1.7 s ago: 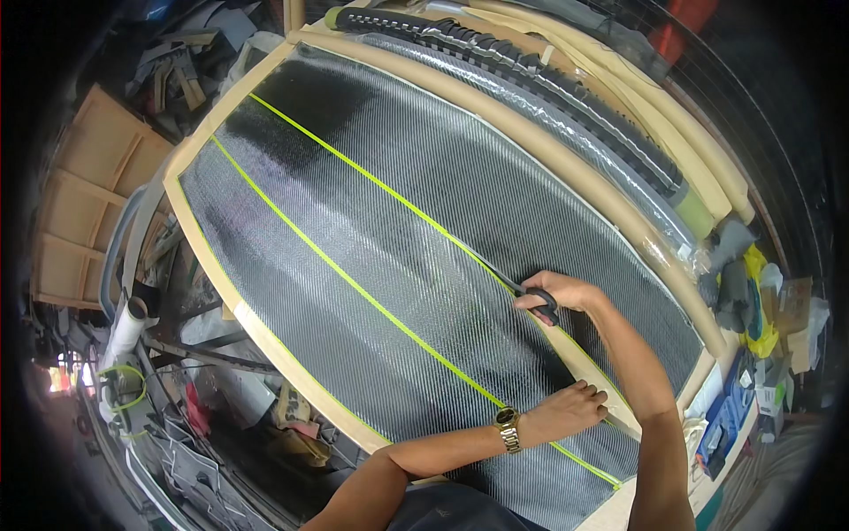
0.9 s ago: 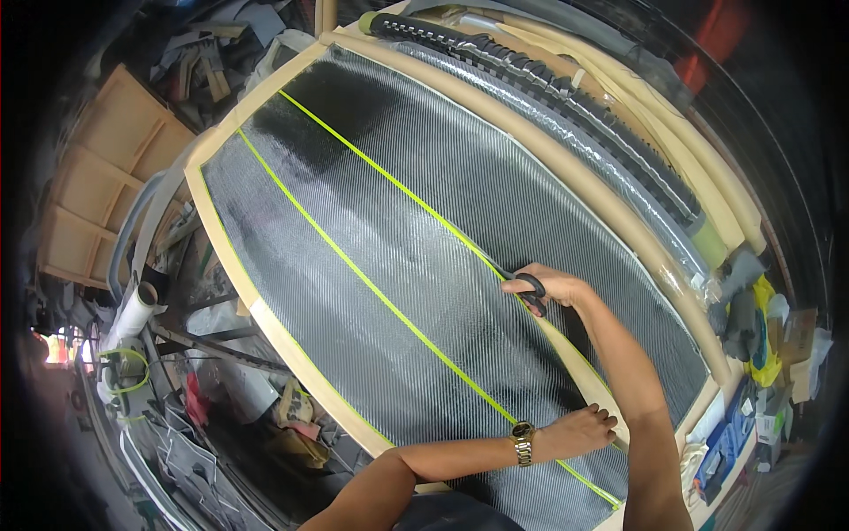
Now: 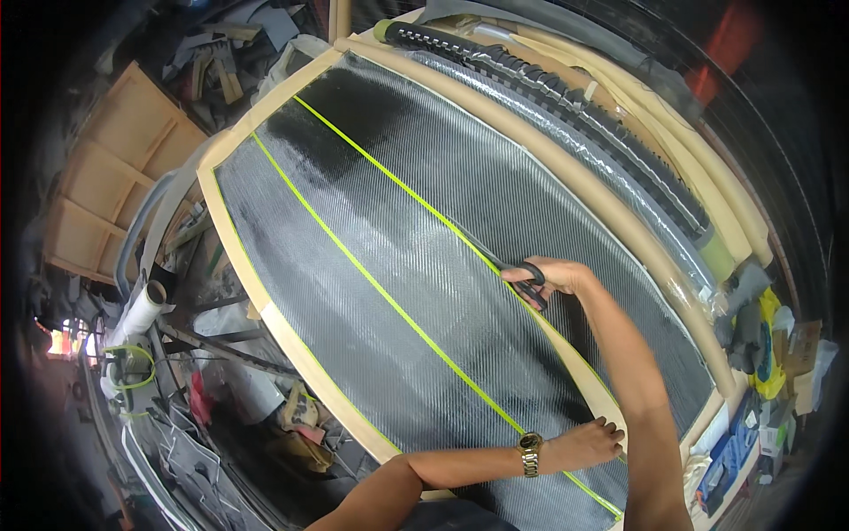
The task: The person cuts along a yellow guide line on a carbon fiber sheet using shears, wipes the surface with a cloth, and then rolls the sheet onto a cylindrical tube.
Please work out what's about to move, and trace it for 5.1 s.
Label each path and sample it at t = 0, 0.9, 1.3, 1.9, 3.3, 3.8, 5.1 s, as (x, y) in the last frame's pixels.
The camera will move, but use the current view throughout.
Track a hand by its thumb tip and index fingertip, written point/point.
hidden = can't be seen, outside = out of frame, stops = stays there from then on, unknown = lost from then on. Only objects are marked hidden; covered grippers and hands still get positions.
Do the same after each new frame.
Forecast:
black-handled shears: (507, 269) (503, 268) (478, 243) (473, 242) (607, 476) (574, 472) (543, 451)
carbon fiber sheet with yellow lines: (427, 262) (424, 255) (413, 245) (408, 244) (511, 360) (481, 349) (467, 339)
left hand: (603, 449)/(604, 445) (605, 449)/(607, 446) (611, 460)/(631, 445) (614, 458)/(634, 444) (542, 479)/(560, 469) (542, 494)/(548, 488) (546, 493)/(550, 487)
right hand: (504, 273)/(525, 298) (491, 271)/(513, 290) (467, 244)/(492, 265) (461, 246)/(486, 257) (602, 504)/(607, 495) (583, 496)/(597, 494) (545, 470)/(556, 468)

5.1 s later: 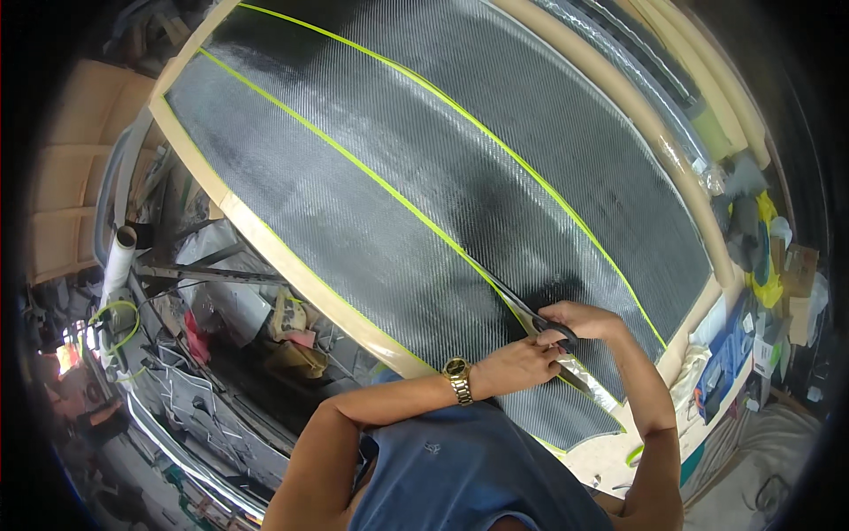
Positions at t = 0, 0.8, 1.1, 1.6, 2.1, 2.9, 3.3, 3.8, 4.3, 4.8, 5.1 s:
black-handled shears: (533, 317) (505, 293) (506, 290) (484, 265) (478, 260) (472, 251) (473, 252) (475, 255) (439, 223) stops
carbon fiber sheet with yellow lines: (438, 192) (420, 175) (419, 173) (412, 163) (407, 157) (405, 156) (404, 155) (402, 153) (394, 145) stops
left hand: (540, 368)/(545, 362) (549, 372)/(549, 367) (551, 370)/(551, 366) (555, 374)/(557, 366) stops
right hand: (538, 340)/(550, 339) (494, 311)/(516, 309) (497, 309)/(518, 308) (473, 283)/(497, 285) (463, 277)/(487, 279) (461, 266)/(484, 275) (464, 268)/(488, 275) (470, 269)/(489, 278) (420, 227)/(451, 243) (425, 236)/(453, 244) (429, 239)/(456, 245)

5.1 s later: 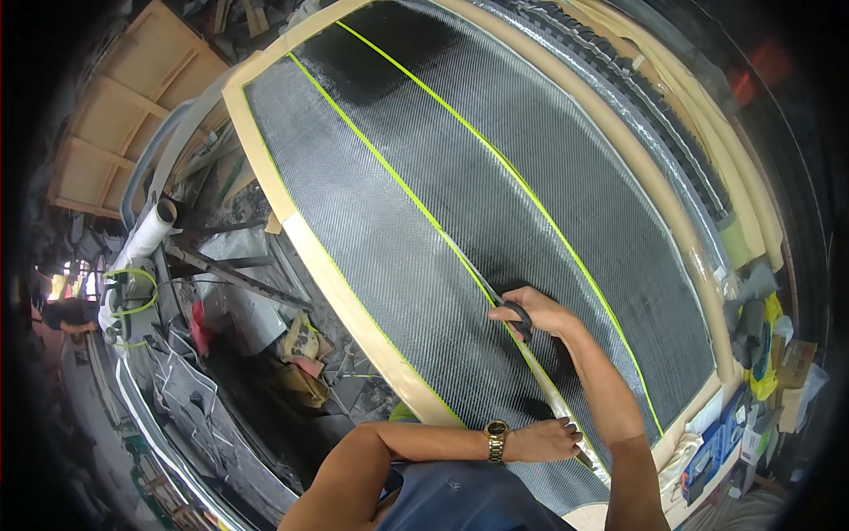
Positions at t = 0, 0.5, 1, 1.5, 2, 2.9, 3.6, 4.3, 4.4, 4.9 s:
black-handled shears: (501, 305) (483, 276) (479, 274) (481, 268) (456, 242) (516, 278) (566, 296) (471, 243) (456, 234) (435, 222)
carbon fiber sheet with yellow lines: (460, 214) (457, 206) (454, 205) (456, 202) (448, 196) (461, 204) (447, 198) (414, 155) (411, 156) (408, 151)
left hand: (565, 449)/(566, 444) (567, 449)/(569, 445) (567, 451)/(569, 445) (568, 452)/(571, 446) (568, 453)/(571, 448) (564, 427)/(572, 420) (475, 301)/(473, 286) (445, 273)/(454, 268) (442, 274)/(454, 269) (438, 284)/(447, 277)
right hand: (489, 314)/(508, 323) (465, 274)/(489, 291) (460, 276)/(484, 290) (473, 268)/(492, 296) (434, 240)/(461, 258) (513, 297)/(544, 313) (560, 330)/(570, 323) (474, 257)/(493, 276) (453, 242)/(471, 262) (422, 229)/(446, 245)

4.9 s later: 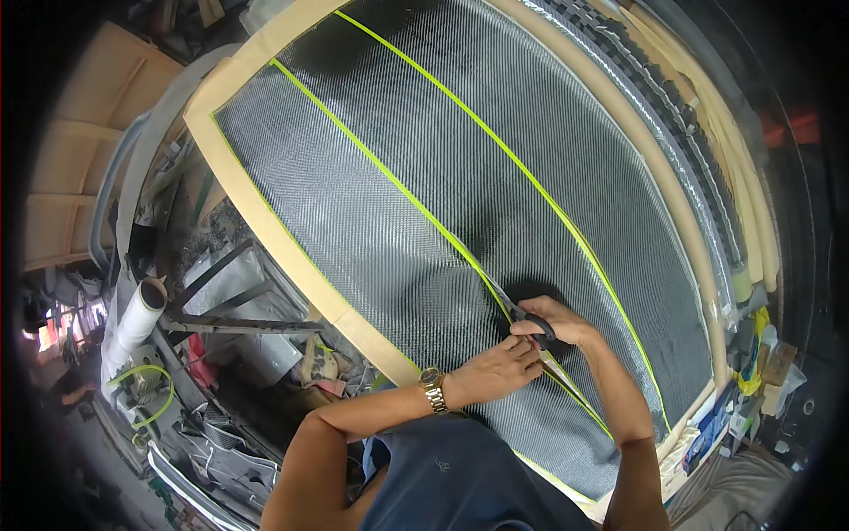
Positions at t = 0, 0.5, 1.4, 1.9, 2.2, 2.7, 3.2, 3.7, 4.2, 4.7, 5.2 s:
black-handled shears: (516, 312) (518, 313) (494, 286) (492, 286) (481, 262) (468, 253) (469, 249) (440, 224) (442, 226) (419, 200) (417, 201)
carbon fiber sheet with yellow lines: (467, 212) (466, 211) (456, 198) (452, 193) (454, 191) (448, 186) (445, 184) (444, 179) stops
right hand: (510, 328)/(525, 332) (512, 328)/(527, 333) (480, 297)/(504, 305) (486, 299)/(504, 307) (471, 273)/(494, 285) (453, 262)/(478, 273) (461, 259)/(483, 273) (420, 227)/(448, 241) (425, 231)/(452, 243) (399, 198)/(430, 219) (395, 202)/(424, 215)

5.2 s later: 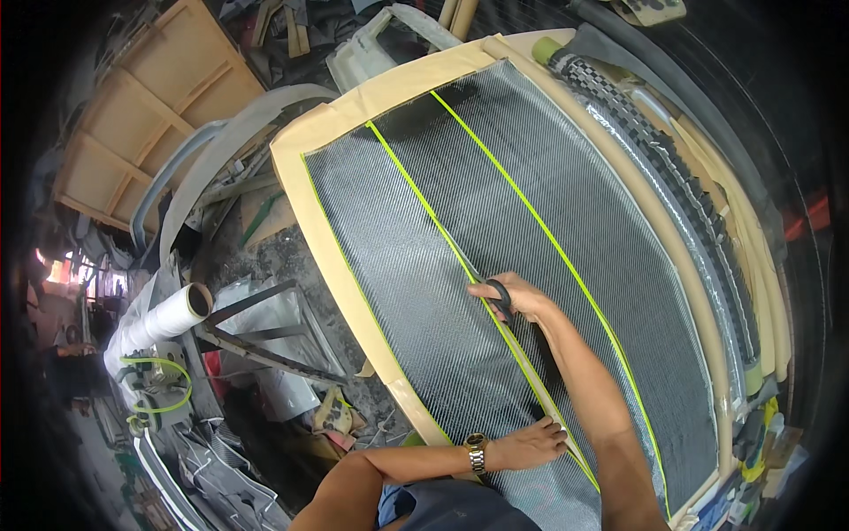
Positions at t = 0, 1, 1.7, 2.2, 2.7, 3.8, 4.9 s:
black-handled shears: (487, 291) (598, 472) (615, 452) (647, 369) (622, 347) (608, 332) (595, 305)
carbon fiber sheet with yellow lines: (505, 268) (566, 332) (566, 332) (548, 298) (551, 293) (540, 279) (524, 264)
left hand: (551, 452)/(555, 445) (536, 440)/(542, 429) (595, 371)/(614, 356) (600, 365)/(604, 361) (600, 374)/(607, 369) stops
right hand: (469, 288)/(489, 304) (583, 500)/(582, 486) (596, 469)/(595, 466) (647, 381)/(643, 393) (625, 362)/(623, 375) (610, 347)/(612, 358) (593, 315)/(600, 329)

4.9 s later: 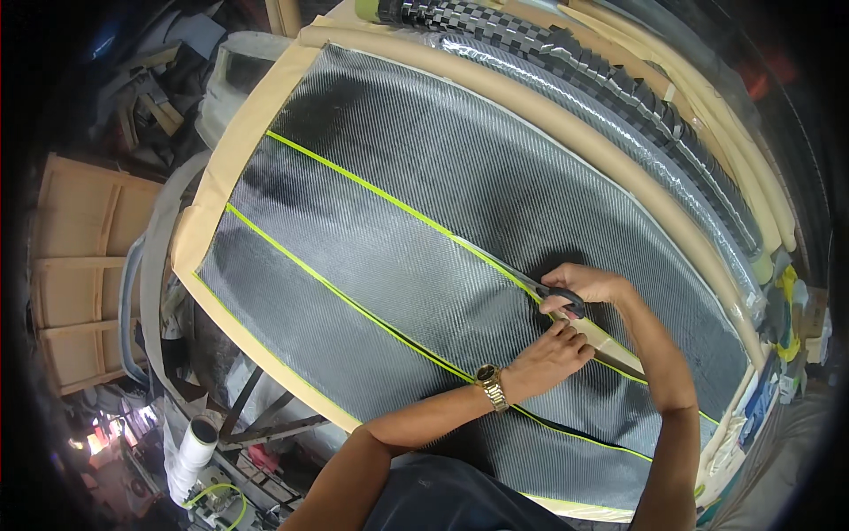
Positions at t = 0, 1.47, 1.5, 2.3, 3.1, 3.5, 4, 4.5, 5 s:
black-handled shears: (540, 289) (510, 259) (509, 257) (469, 239) (460, 235) (461, 235) (462, 235) (443, 216) (425, 211)
carbon fiber sheet with yellow lines: (444, 268) (423, 257) (422, 256) (410, 247) (409, 248) (408, 248) (409, 247) (404, 241) (399, 237)
left hand: (573, 361)/(578, 352) (534, 320)/(538, 311) (532, 318)/(536, 308) (531, 318)/(535, 313) (529, 322)/(534, 315) (529, 321)/(536, 314) (530, 320)/(536, 315) (504, 294)/(508, 284) (504, 298)/(509, 291)
right hand: (538, 308)/(557, 310) (503, 273)/(527, 281) (503, 271)/(529, 279) (458, 254)/(487, 260) (449, 246)/(478, 256) (449, 246)/(479, 259) (453, 248)/(479, 257) (443, 221)/(475, 244) (411, 217)/(444, 232)

